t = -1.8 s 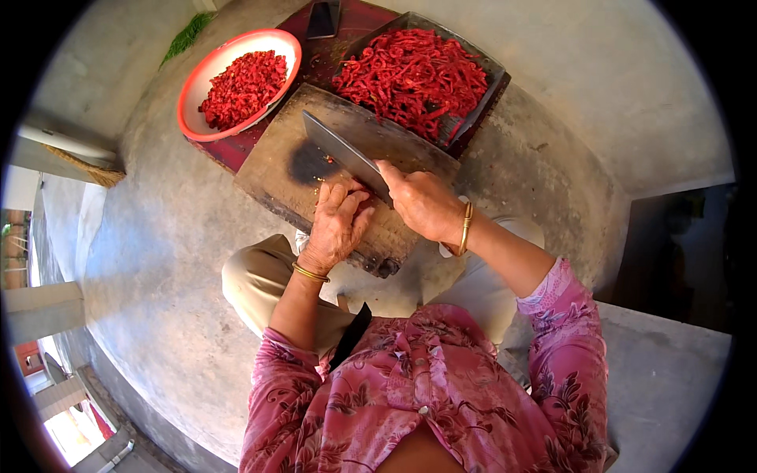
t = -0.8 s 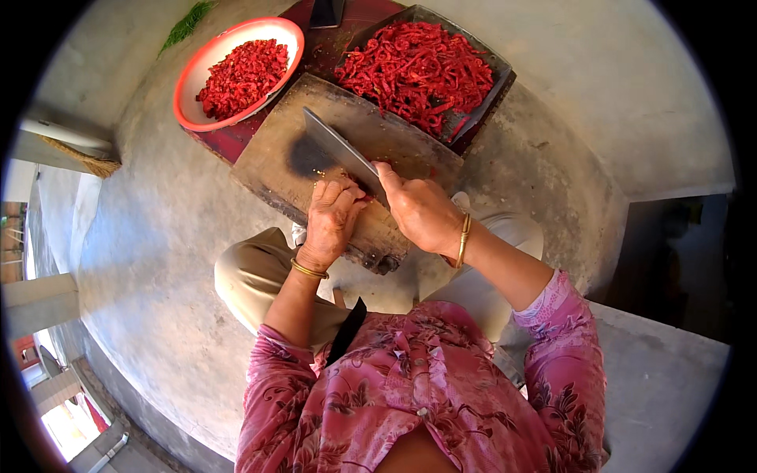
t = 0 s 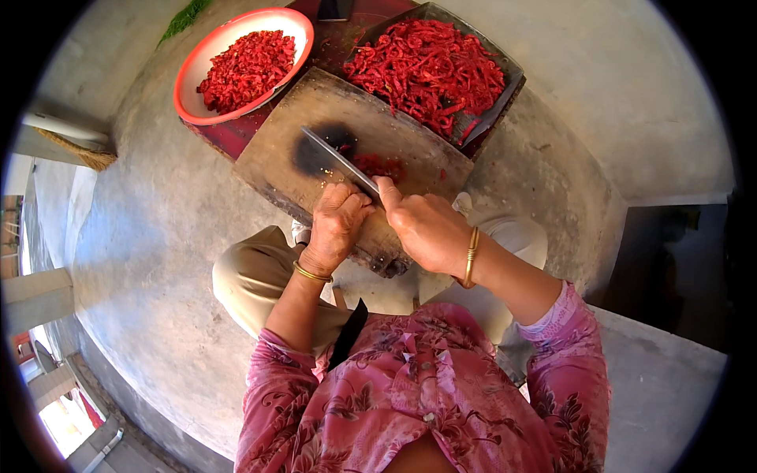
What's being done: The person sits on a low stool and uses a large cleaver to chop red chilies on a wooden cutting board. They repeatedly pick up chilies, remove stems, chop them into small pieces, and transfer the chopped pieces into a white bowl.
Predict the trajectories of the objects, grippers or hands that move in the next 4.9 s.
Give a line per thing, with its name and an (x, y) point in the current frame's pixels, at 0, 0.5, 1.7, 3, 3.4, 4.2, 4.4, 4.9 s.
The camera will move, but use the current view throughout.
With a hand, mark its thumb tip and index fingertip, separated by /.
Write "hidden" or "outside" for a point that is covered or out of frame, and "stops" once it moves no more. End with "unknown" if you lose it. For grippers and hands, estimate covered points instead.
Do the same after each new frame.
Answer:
large steel cleaver with wooden handle: (351, 170) (373, 167) (349, 162) (351, 160) (376, 197) (361, 174) (382, 168) (378, 197)
bunch of red chilies: (365, 197) (366, 187) (368, 199) (362, 199) (364, 207) (357, 201) (365, 195) (380, 168)
left hand: (368, 212)/(368, 201) (365, 200)/(367, 185) (365, 210)/(367, 200) (358, 206)/(363, 198) (356, 208)/(358, 200) (379, 211)/(360, 201) (369, 209)/(361, 201) (357, 214)/(357, 205)
right hand: (411, 227)/(390, 183) (419, 209)/(405, 176) (402, 212)/(388, 172) (397, 198)/(386, 169) (429, 238)/(416, 204) (405, 213)/(393, 177) (425, 213)/(415, 174) (426, 238)/(414, 201)

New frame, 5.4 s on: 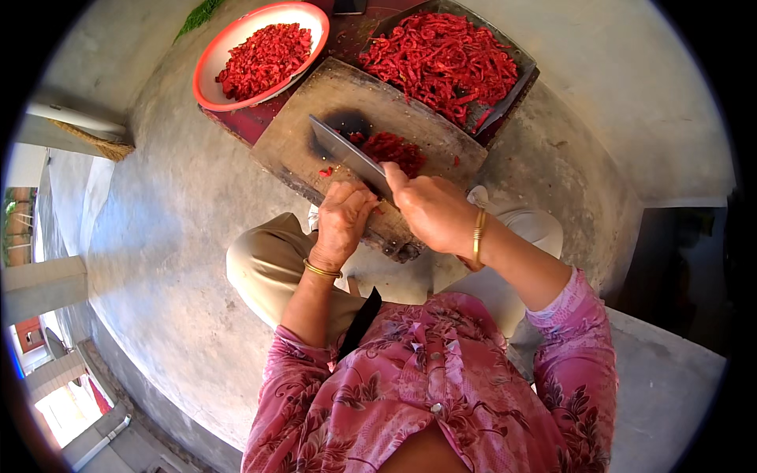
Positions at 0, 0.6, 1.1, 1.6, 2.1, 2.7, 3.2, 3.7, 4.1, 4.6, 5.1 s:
large steel cleaver with wooden handle: (360, 164) (367, 160) (391, 184) (352, 160) (391, 189) (370, 158) (387, 184) (375, 162) (374, 185) (365, 164) (389, 186)
left hand: (371, 206)/(371, 197) (350, 185)/(354, 179) (368, 193)/(371, 186) (375, 205)/(377, 197) (368, 200)/(371, 195) (371, 200)/(376, 193) (370, 197)/(371, 190) (366, 202)/(368, 196) (368, 206)/(369, 201) (372, 200)/(376, 193) (373, 201)/(376, 195)
right hand: (410, 206)/(394, 168) (406, 192)/(403, 178) (437, 224)/(434, 206) (402, 203)/(390, 169) (438, 234)/(428, 204) (410, 197)/(403, 170) (434, 223)/(428, 205) (414, 203)/(407, 165) (422, 226)/(410, 188) (408, 199)/(398, 171) (433, 222)/(423, 186)

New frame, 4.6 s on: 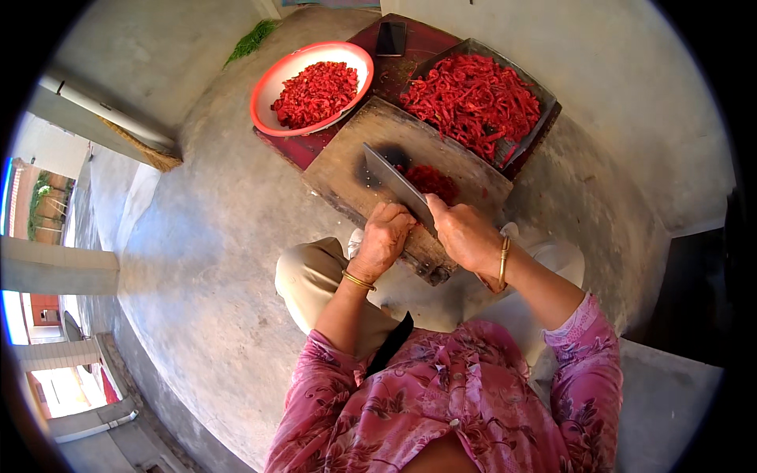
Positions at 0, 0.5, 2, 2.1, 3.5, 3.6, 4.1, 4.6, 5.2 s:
large steel cleaver with wooden handle: (406, 193) (426, 213) (403, 196) (407, 196) (426, 207) (427, 209) (429, 209) (436, 196) (445, 192)
few red chili pieces: hidden hidden hidden hidden hidden hidden (341, 74) (390, 198) (399, 201)
left hand: (410, 227)/(414, 221) (411, 228)/(414, 222) (406, 231)/(410, 225) (406, 230)/(410, 224) (302, 95)/(307, 91) (320, 89)/(327, 83) (342, 82)/(347, 79) (385, 197)/(392, 186) (403, 211)/(401, 191)
right hand: (442, 226)/(434, 200) (463, 246)/(455, 214) (444, 233)/(434, 201) (444, 229)/(436, 198) (459, 236)/(447, 216) (459, 237)/(447, 216) (459, 237)/(446, 219) (465, 228)/(449, 204) (476, 232)/(468, 198)

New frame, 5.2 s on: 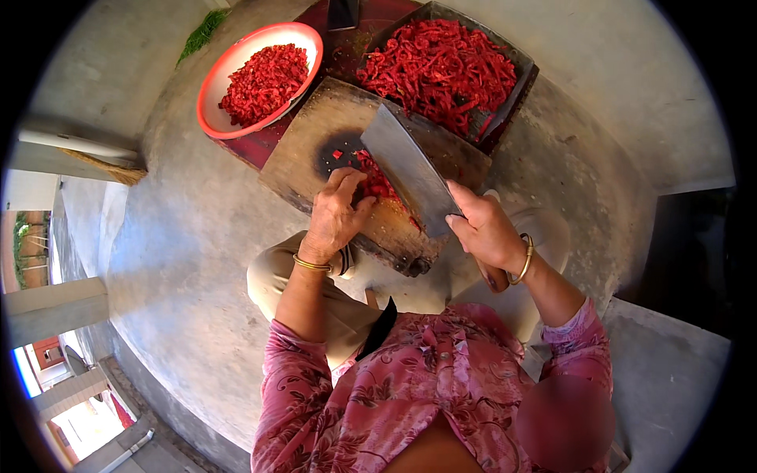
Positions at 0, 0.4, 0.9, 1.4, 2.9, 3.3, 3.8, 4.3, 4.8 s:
large steel cleaver with wooden handle: (414, 176) (387, 185) (374, 176) (381, 194) (373, 165) (487, 176) (460, 160) (501, 194) (489, 206)
bunch of red chilies: (376, 177) (376, 177) (376, 177) (376, 177) (376, 177) (394, 170) (392, 172) (393, 173) (397, 176)
few red chili pieces: (364, 189) (377, 197) (375, 201) (371, 203) (364, 195) hidden hidden hidden hidden
left hand: (370, 200)/(365, 179) (367, 199)/(370, 191) (367, 203)/(371, 194) (365, 209)/(366, 199) (364, 208)/(363, 202) (428, 227)/(437, 188) (433, 251)/(443, 192) (378, 217)/(348, 152) (384, 218)/(383, 150)
right hand: (453, 217)/(441, 181) (442, 225)/(424, 193) (421, 210)/(409, 172) (437, 231)/(415, 195) (413, 203)/(405, 172) (503, 214)/(496, 190) (473, 197)/(467, 174) (507, 230)/(503, 214) (499, 241)/(494, 230)

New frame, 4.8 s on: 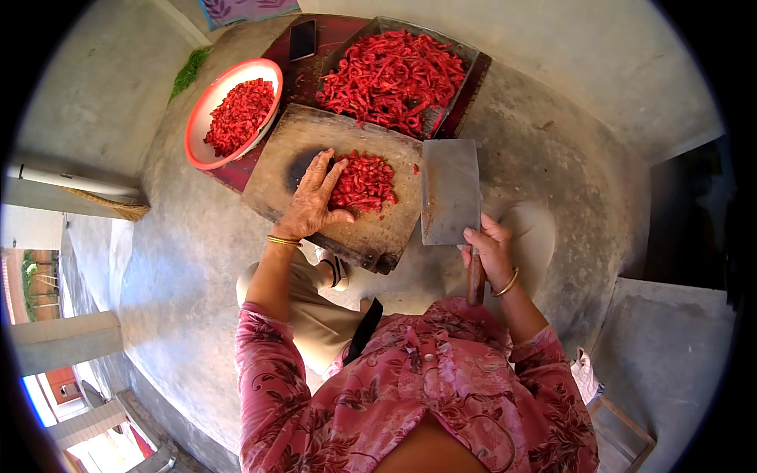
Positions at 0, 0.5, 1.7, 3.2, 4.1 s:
large steel cleaver with wooden handle: (452, 197) (404, 199) (247, 86) (361, 168) (371, 166)
bunch of red chilies: (362, 183) (366, 183) (229, 89) hidden hidden
small handful of red chili pieces: hidden hidden hidden (245, 94) (332, 172)
left hand: (354, 223)/(345, 161) (365, 223)/(365, 158) (233, 91)/(220, 85) (245, 98)/(248, 95) (327, 180)/(325, 168)
right hand: (467, 230)/(462, 221) (423, 230)/(416, 217) (268, 95)/(264, 93) (394, 197)/(380, 176) (404, 197)/(398, 169)

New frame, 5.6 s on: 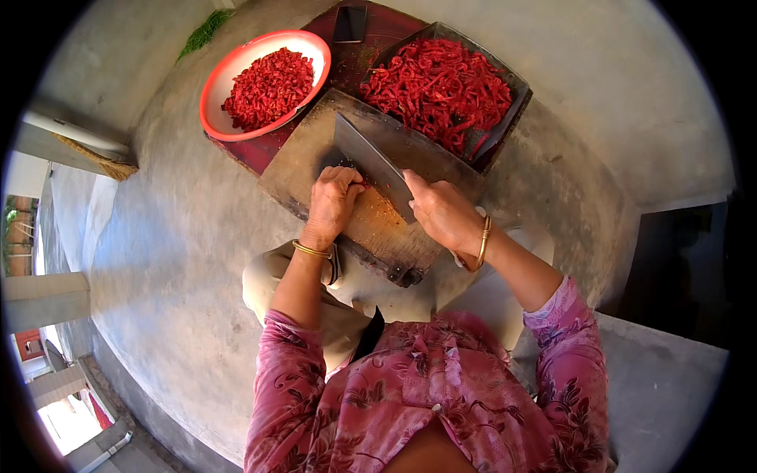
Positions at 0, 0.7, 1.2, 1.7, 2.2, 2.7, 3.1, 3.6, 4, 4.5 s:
large steel cleaver with wooden handle: (378, 171) (363, 166) (429, 183) (390, 199) (350, 151) (358, 158) (379, 200) (376, 197) (391, 198) (391, 198)
whole red chili: hidden hidden hidden hidden hidden hidden hidden (388, 106) (399, 71) (456, 98)
left hand: (360, 185)/(360, 181) (355, 190)/(355, 189) (363, 198)/(350, 156) (380, 179)/(356, 144) (335, 117)/(317, 94) (267, 72)/(260, 74) (376, 112)/(382, 94) (384, 108)/(392, 105) (398, 71)/(401, 66) (453, 97)/(456, 93)
right hand: (415, 204)/(409, 172) (404, 206)/(396, 176) (455, 212)/(443, 193) (410, 227)/(396, 208) (371, 186)/(355, 166) (413, 200)/(395, 176) (406, 229)/(404, 218) (399, 228)/(400, 218) (439, 146)/(433, 138) (460, 105)/(451, 104)

